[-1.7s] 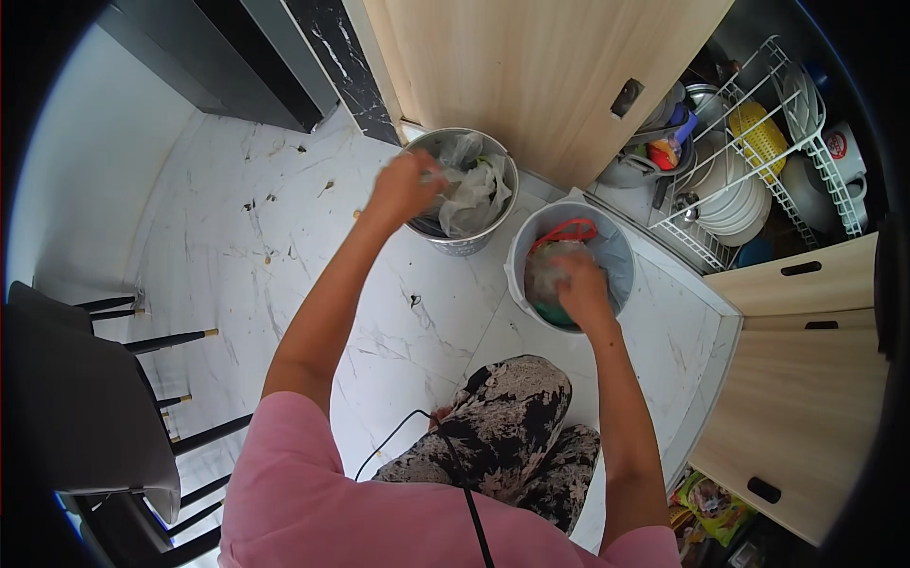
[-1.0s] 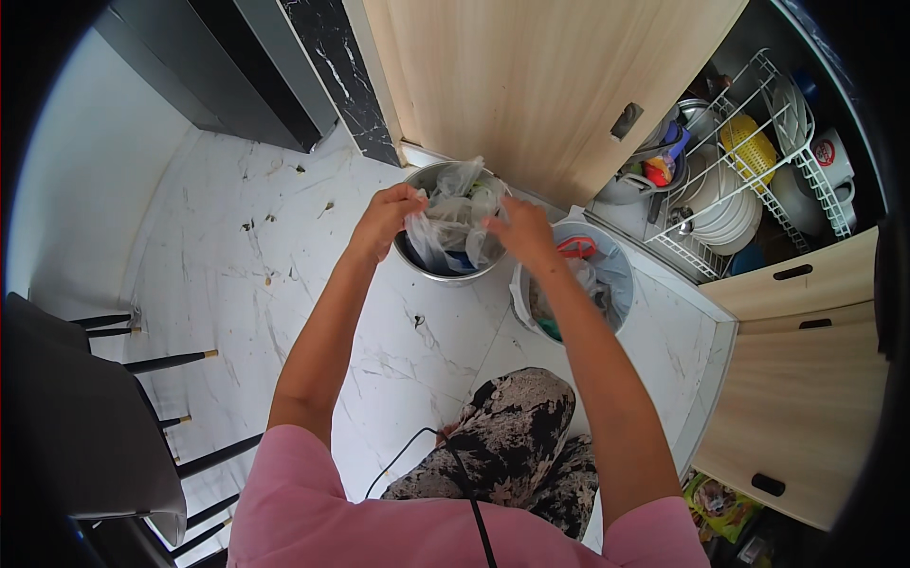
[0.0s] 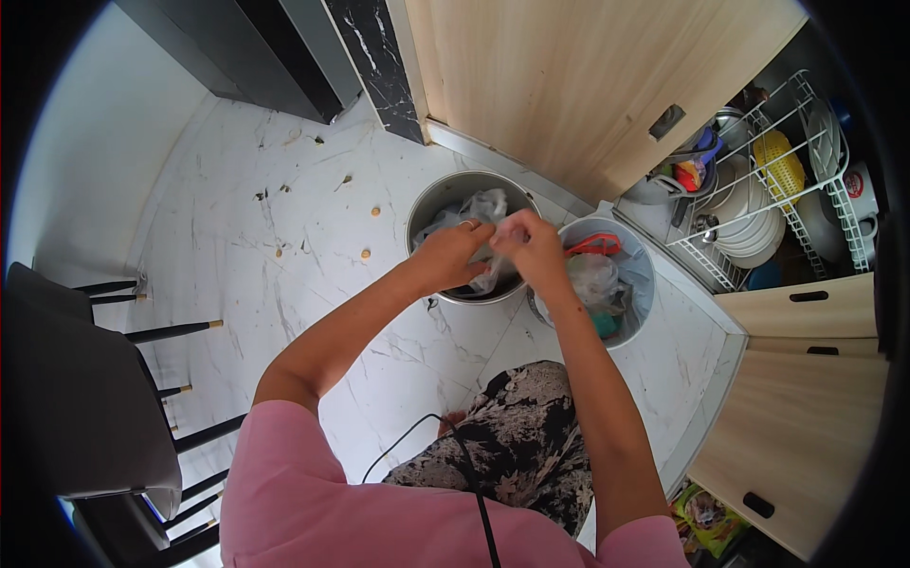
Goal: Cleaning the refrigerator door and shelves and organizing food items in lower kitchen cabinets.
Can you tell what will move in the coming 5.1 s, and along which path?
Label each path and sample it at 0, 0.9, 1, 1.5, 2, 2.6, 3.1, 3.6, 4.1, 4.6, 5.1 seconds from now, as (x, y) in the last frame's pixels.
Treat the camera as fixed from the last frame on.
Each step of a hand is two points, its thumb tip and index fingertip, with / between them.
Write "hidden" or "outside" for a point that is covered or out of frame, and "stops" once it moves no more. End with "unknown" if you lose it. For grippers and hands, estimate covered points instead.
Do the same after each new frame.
crumpled translucent plastic bag: (481, 234) (491, 243) (484, 247) (492, 261) (515, 258) stops
metal bucket with lettering: (472, 237) (481, 246) (472, 255) (504, 261) stops
left hand: (485, 268)/(494, 243) (509, 273)/(504, 265) (505, 275)/(500, 267) (477, 237)/(481, 219) (608, 317)/(627, 295) (569, 305)/(593, 298) (695, 452)/(717, 446) (743, 544)/(759, 539) outside outside outside
right hand: (508, 239)/(512, 235) (509, 251)/(514, 227) (500, 257)/(505, 227) (569, 267)/(572, 238) (587, 302)/(596, 283) outside outside outside outside unknown

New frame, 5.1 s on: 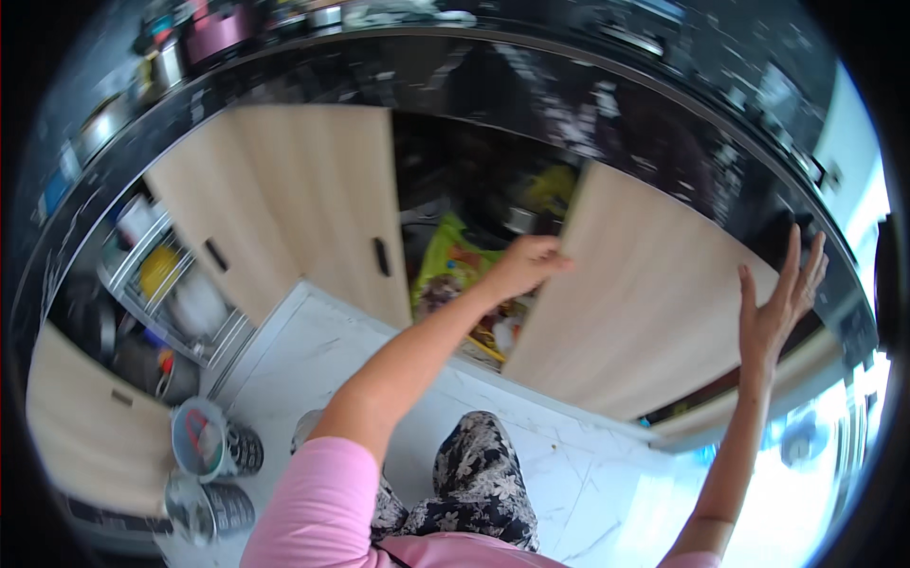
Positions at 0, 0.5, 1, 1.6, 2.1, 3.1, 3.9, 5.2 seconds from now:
plain wooden sliding cabinet door: (647, 298) (637, 299) (649, 311) (663, 335) (679, 324) (652, 331) stops
wooden sliding cabinet door with black handle: (334, 206) (334, 206) (334, 206) (334, 206) (334, 206) (318, 204) (424, 247) (359, 228)
left hand: (568, 264)/(568, 261) (565, 257)/(565, 255) (586, 252)/(585, 249) (618, 270)/(617, 268) (631, 275)/(622, 277) (398, 250)/(375, 251) (495, 295)/(479, 286) (416, 255)/(371, 224)
right hand: (759, 264)/(799, 233) (740, 340)/(746, 337) (747, 354)/(758, 351) (746, 364)/(750, 363) (732, 368)/(745, 355) unknown

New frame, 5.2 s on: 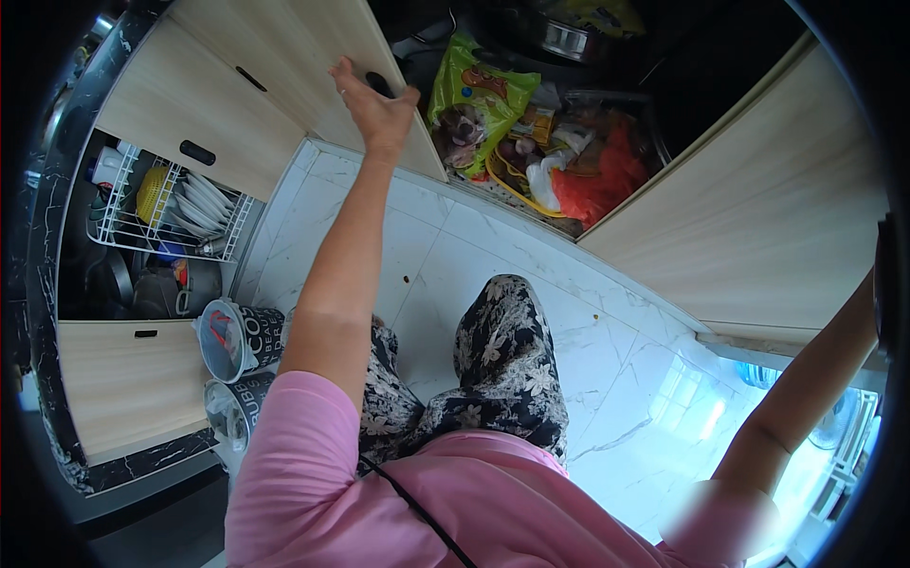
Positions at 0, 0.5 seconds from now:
wooden sliding cabinet door with black handle: (320, 71) (278, 65)
left hand: (411, 87)/(343, 63) (366, 83)/(304, 64)

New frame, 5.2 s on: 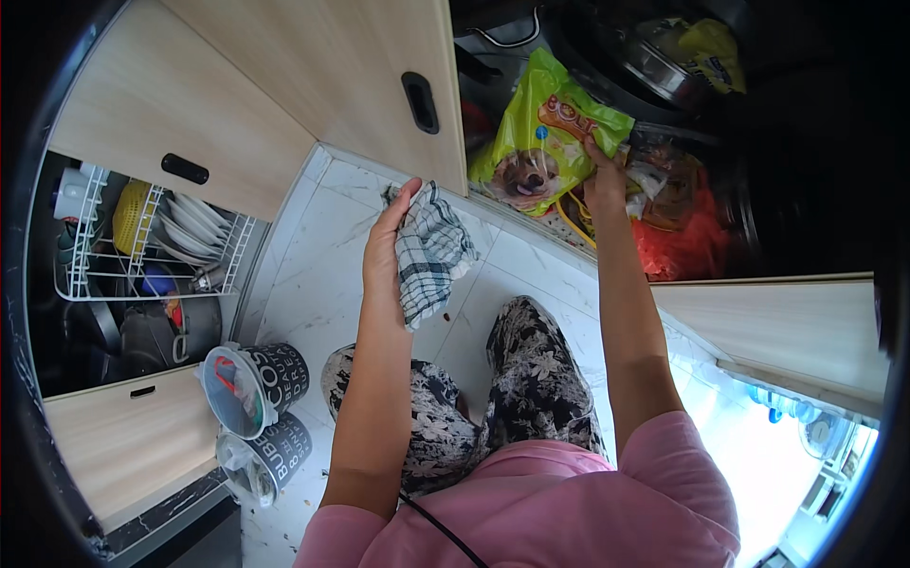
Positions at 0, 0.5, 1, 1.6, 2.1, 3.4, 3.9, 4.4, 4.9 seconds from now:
checked dish cloth: (429, 253) (363, 265) (376, 274) (391, 273) (411, 267) (458, 298) (474, 296) (470, 296) (466, 295)
green dog food bag: (547, 138) (513, 215) (368, 196) (403, 197) stops
small red packet: hidden hidden (523, 195) (512, 190) (458, 270) (474, 286) stops
clear plastic bag of garlic: hidden hidden (491, 161) (491, 161) (491, 161) (502, 179) (527, 214) (510, 235) (472, 218)
left hand: (407, 192)/(422, 182) (313, 206)/(323, 188) (332, 210)/(345, 198) (358, 209)/(375, 198) (375, 205)/(390, 198) (480, 252)/(456, 210) (512, 251)/(483, 209) (502, 269)/(490, 214) (465, 241)/(459, 220)
right hand: (589, 140)/(597, 130) (560, 235)/(572, 214) (388, 220)/(397, 205) (528, 198)/(531, 185) (458, 280)/(458, 262) (513, 196)/(524, 178) (549, 219)/(542, 206) (497, 261)/(496, 245) (493, 207)/(487, 202)

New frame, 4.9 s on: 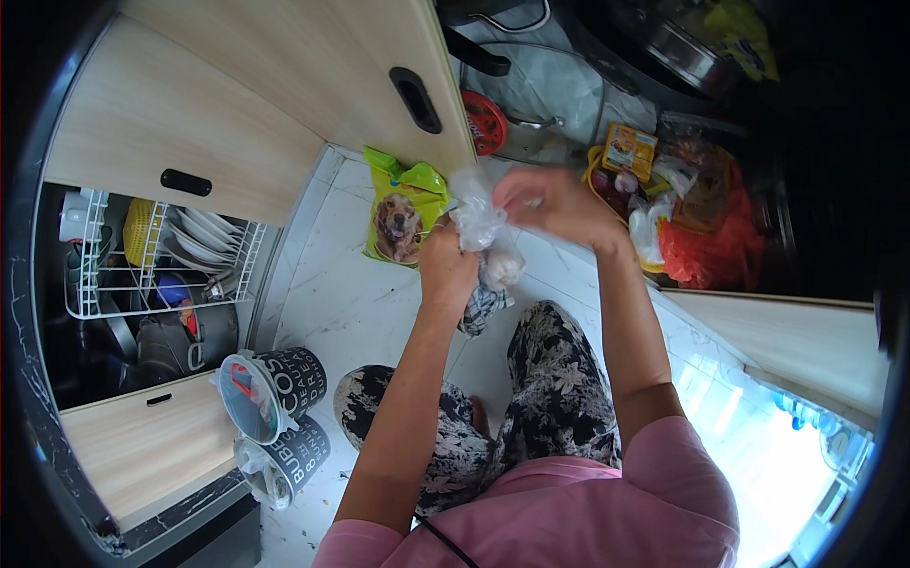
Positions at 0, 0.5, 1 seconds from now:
round red-lidded container: (482, 124) (481, 133) outside
right hand: (509, 213)/(504, 206) (484, 135)/(489, 115) outside

